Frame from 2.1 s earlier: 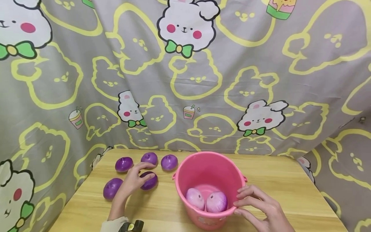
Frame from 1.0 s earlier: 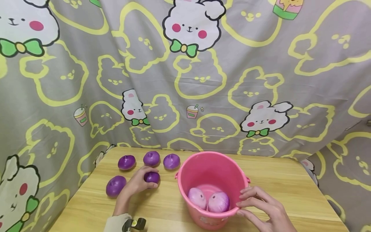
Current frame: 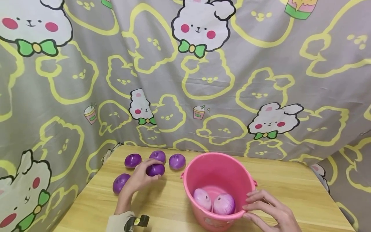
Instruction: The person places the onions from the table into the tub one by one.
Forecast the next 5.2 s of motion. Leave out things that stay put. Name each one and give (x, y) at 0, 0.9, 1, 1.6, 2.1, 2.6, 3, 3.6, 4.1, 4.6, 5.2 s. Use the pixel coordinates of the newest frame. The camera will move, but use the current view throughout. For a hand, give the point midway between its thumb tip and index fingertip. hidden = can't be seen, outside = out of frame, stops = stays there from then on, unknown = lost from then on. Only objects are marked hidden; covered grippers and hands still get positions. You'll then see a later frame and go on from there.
purple onion: (155, 170) (157, 163) (158, 163) (167, 162) (176, 162) (183, 160) (185, 160) (194, 161) (202, 163) (206, 167) (215, 190)
left hand: (161, 171) (163, 164) (163, 165) (172, 165) (180, 164) (190, 163) (191, 163) (199, 166) (205, 168) (210, 171) (211, 173)

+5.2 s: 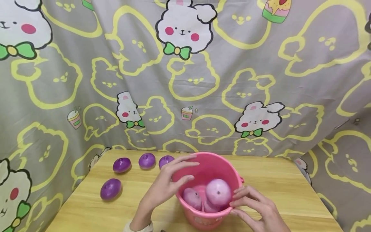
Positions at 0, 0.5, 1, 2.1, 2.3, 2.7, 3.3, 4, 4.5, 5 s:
left hand: (197, 173) (185, 165) (174, 159) (172, 157) (171, 157) (171, 157) (172, 156) (172, 158) (172, 160) (172, 163)

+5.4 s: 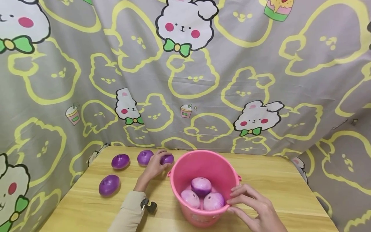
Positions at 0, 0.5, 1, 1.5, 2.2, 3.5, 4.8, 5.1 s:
purple onion: (167, 159) (166, 159) (164, 159) (161, 154) (157, 151) (154, 148) (160, 149) (164, 150)
left hand: (169, 160) (169, 160) (169, 158) (165, 154) (163, 150) (161, 149) (164, 153) (167, 155)

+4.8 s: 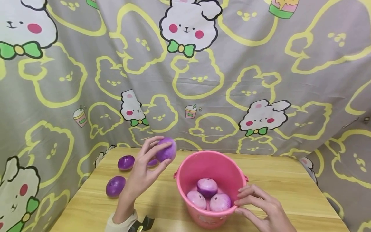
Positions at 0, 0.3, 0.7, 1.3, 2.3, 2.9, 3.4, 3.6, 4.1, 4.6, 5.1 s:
purple onion: (166, 150) (169, 151) (174, 154) (183, 159) (197, 169) (209, 203) stops
left hand: (169, 154) (173, 156) (178, 159) (186, 164) (200, 176) (191, 169) (164, 163) (154, 163) (135, 163) (128, 168) (126, 176)

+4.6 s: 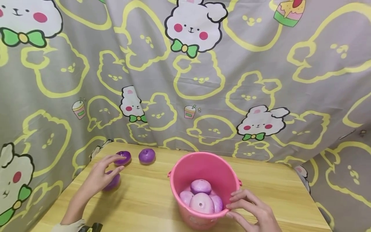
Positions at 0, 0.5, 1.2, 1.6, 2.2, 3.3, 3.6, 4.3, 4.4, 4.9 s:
purple onion: (112, 181) (112, 181) (112, 178) (112, 179) (115, 169) (118, 151) (119, 150) (116, 157) stops
left hand: (123, 164) (121, 172) (119, 178) (119, 180) (120, 169) (126, 155) (130, 154) (136, 155) stops

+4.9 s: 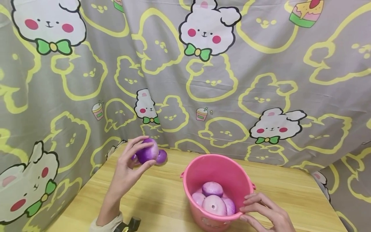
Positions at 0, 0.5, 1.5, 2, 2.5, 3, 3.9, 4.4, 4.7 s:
purple onion: (147, 151) (152, 152) (162, 152) (167, 152) (174, 156) (181, 158) (190, 161) (194, 163) (197, 165)
left hand: (153, 155) (158, 156) (167, 156) (174, 156) (180, 160) (185, 163) (194, 168) (199, 170) (200, 171)

